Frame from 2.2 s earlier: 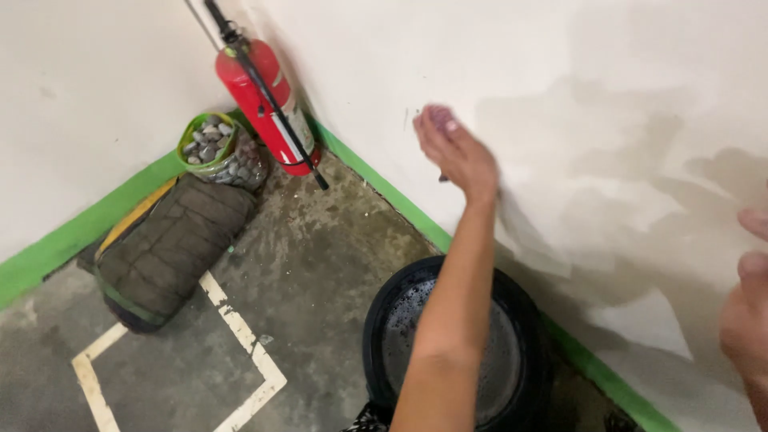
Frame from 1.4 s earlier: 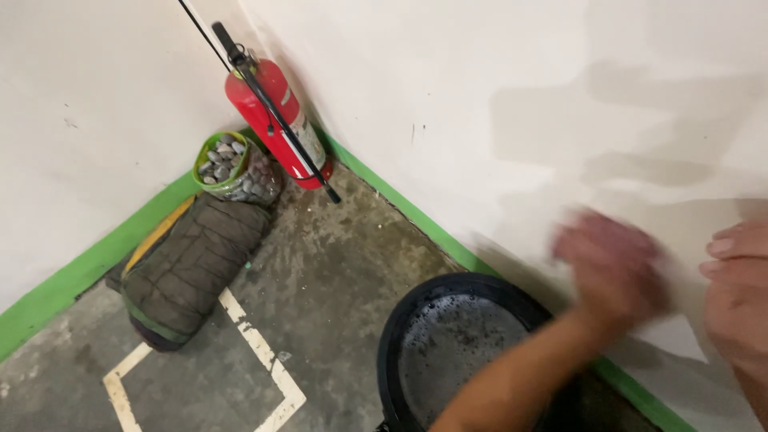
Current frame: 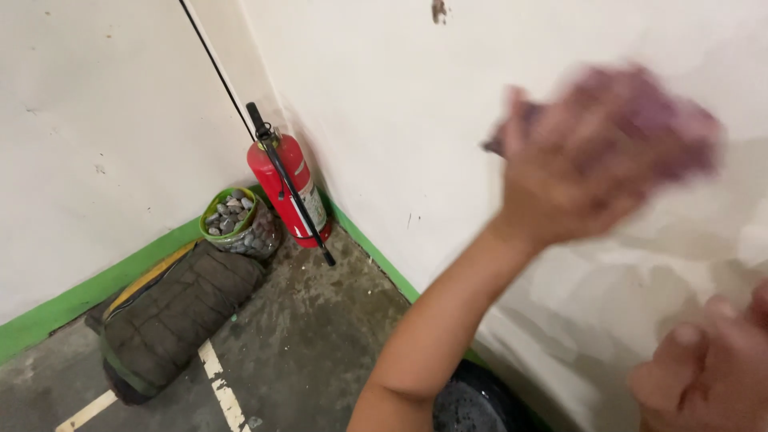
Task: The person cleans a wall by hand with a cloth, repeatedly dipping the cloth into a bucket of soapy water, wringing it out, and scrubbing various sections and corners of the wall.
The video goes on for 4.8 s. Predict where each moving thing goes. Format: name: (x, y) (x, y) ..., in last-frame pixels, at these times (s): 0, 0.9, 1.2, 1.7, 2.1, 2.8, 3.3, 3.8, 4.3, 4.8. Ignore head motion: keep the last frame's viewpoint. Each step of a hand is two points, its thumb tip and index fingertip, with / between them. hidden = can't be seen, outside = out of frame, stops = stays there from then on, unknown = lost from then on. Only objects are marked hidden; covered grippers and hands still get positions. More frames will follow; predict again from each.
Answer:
purple cleaning cloth: (636, 126) (667, 126) (586, 194) (573, 263) (441, 260) (478, 356) (480, 382) (417, 360) (413, 350) (393, 355)
black plastic basin: (462, 408) (462, 408) (462, 408) (462, 408) (462, 408) (462, 408) (437, 421) (382, 397) (376, 382) (373, 385)
left hand: (635, 146)/(666, 93) (721, 164)/(739, 136) (578, 210)/(584, 182) (535, 264)/(520, 235) (448, 260)/(439, 250) (441, 342)/(446, 323) (433, 353)/(437, 333) (391, 329)/(397, 312) (386, 315)/(386, 299) (388, 376)/(404, 352)
right hand: (676, 329)/(697, 308) (652, 325)/(647, 308) (638, 321)/(640, 311) (610, 340)/(606, 335) (524, 314)/(510, 287) (483, 386)/(469, 373) (509, 384)/(493, 375) (435, 359)/(423, 358) (400, 381)/(389, 369) (392, 349)/(381, 347)

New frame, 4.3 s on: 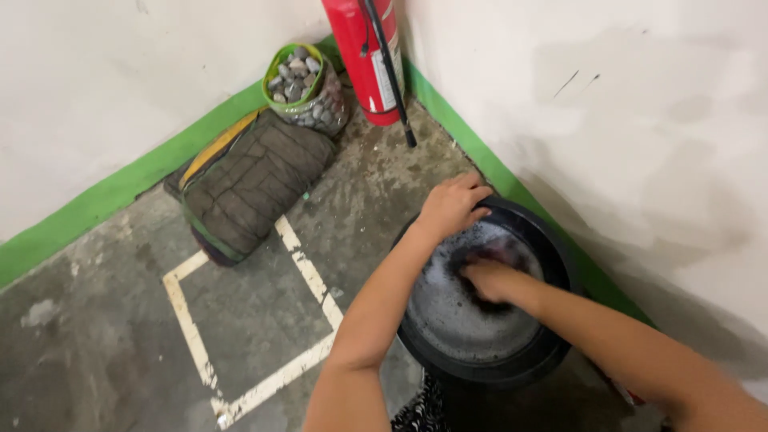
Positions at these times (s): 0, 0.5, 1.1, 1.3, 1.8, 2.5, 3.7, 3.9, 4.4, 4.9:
purple cleaning cloth: (498, 256) (499, 261) (479, 260) (486, 256) (499, 251) hidden (692, 189) outside outside outside
left hand: (488, 211)/(489, 192) (480, 283)/(502, 257) (462, 273)/(467, 266) (482, 257)/(491, 250) (507, 220)/(507, 215) (517, 210)/(502, 244) (583, 215)/(571, 218) (579, 224)/(566, 223) (571, 227)/(559, 225) (565, 181)/(558, 179)
right hand: (480, 288)/(466, 273) (511, 254)/(496, 251) (490, 271)/(494, 240) (475, 278)/(482, 236) (490, 265)/(525, 231) (462, 264)/(465, 249) (725, 244)/(712, 202) (709, 250)/(693, 207) (720, 250)/(743, 215) (715, 212)/(721, 172)

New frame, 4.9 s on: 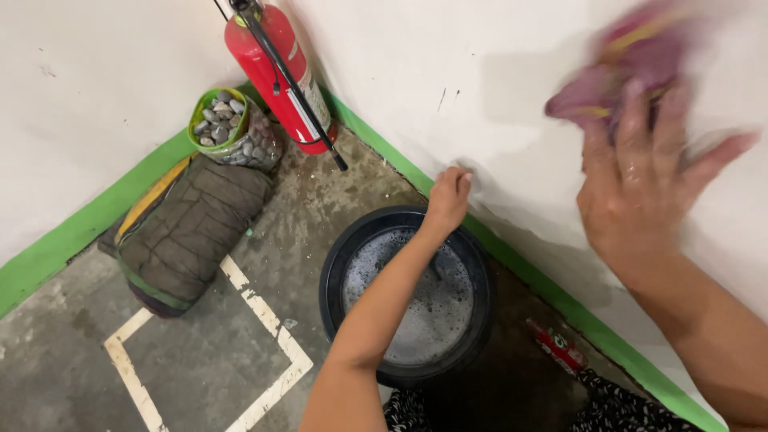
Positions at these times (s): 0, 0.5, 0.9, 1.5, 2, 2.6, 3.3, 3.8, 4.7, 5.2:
purple cleaning cloth: (630, 70) (484, 232) (476, 232) (591, 124) (662, 36) outside outside outside outside (404, 149)
left hand: (468, 175)/(464, 175) (466, 188)/(458, 187) (465, 191)/(457, 191) (465, 191)/(457, 190) (472, 193)/(462, 190) (479, 203)/(467, 200) (471, 208)/(473, 200) (466, 205)/(458, 200) (441, 177)/(442, 171) (390, 138)/(395, 129)
right hand: (564, 177)/(554, 144) (503, 264)/(484, 240) (490, 266)/(476, 239) (548, 184)/(535, 170) (566, 152)/(565, 118) (549, 145)/(559, 94) (597, 71)/outside (549, 8)/outside outside (415, 156)/(397, 131)

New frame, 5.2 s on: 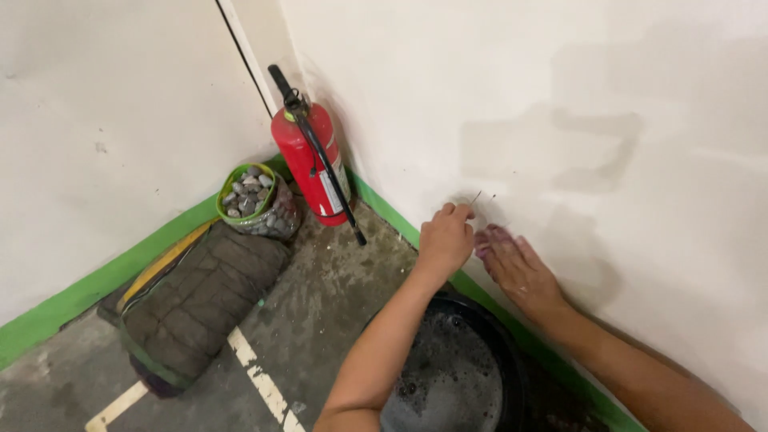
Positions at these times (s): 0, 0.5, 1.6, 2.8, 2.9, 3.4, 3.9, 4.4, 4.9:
purple cleaning cloth: (490, 241) (524, 245) (588, 257) (556, 220) (581, 218) (504, 239) (514, 283) (506, 332) (464, 281)
black plastic basin: (440, 374) (440, 374) (440, 374) (440, 374) (440, 374) (440, 374) (440, 374) (440, 381) (408, 334)
left hand: (468, 225)/(472, 216) (465, 213)/(470, 209) (625, 310)/(604, 261) (540, 221)/(510, 198) (560, 219)/(528, 188) (540, 257)/(525, 252) (524, 276)/(527, 279) (446, 304)/(444, 290) (412, 266)/(409, 249)
right hand: (499, 249)/(486, 224) (537, 265)/(524, 237) (599, 284)/(595, 241) (622, 269)/(625, 242) (622, 267)/(626, 238) (576, 259)/(557, 234) (516, 311)/(522, 263) (503, 350)/(510, 316) (461, 295)/(465, 262)

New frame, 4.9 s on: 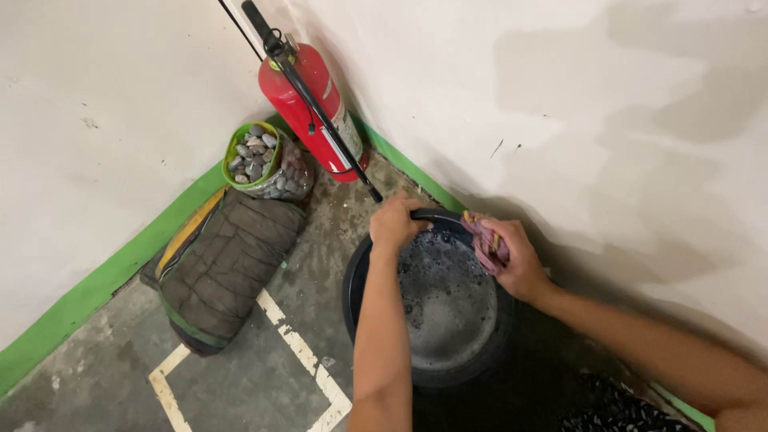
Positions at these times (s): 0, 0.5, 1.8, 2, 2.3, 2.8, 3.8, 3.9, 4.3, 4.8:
purple cleaning cloth: (486, 242) (490, 192) (502, 125) (496, 121) (505, 127) (584, 118) outside outside outside outside
black plastic basin: (428, 299) (424, 280) (452, 299) stops
left hand: (430, 227)/(426, 210) (414, 215)/(410, 197) (498, 115)/(466, 85) (510, 122)/(474, 101) (517, 131)/(483, 107) (593, 141)/(578, 94) outside (733, 10)/outside outside outside
right hand: (483, 256)/(486, 222) (512, 204)/(494, 177) (595, 220)/(588, 163) (633, 178)/(593, 140) (662, 150)/(608, 117) (727, 158)/(702, 135) (761, 212)/outside (765, 212)/outside (702, 227)/(752, 225) (647, 124)/(744, 108)

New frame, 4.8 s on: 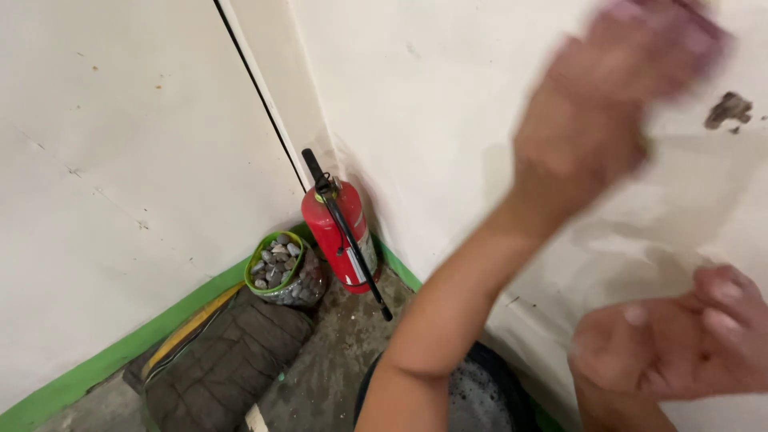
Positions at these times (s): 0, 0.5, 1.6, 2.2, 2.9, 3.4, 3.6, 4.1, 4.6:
purple cleaning cloth: (672, 42) (498, 55) (481, 82) (442, 175) (518, 198) (469, 189) (482, 193) (462, 204) (499, 251)
left hand: (586, 75)/(612, 22) (503, 16)/outside (501, 116)/(484, 83) (455, 176)/(431, 154) (518, 219)/(509, 190) (485, 201)/(487, 179) (477, 198)/(482, 178) (472, 219)/(461, 193) (503, 270)/(486, 242)
right hand: (645, 312)/(719, 330) (605, 257)/(660, 221) (587, 224)/(568, 222) (575, 258)/(552, 239) (558, 282)/(547, 281) (559, 290)/(540, 275) (563, 290)/(549, 274) (560, 285)/(554, 271) (572, 288)/(560, 270)

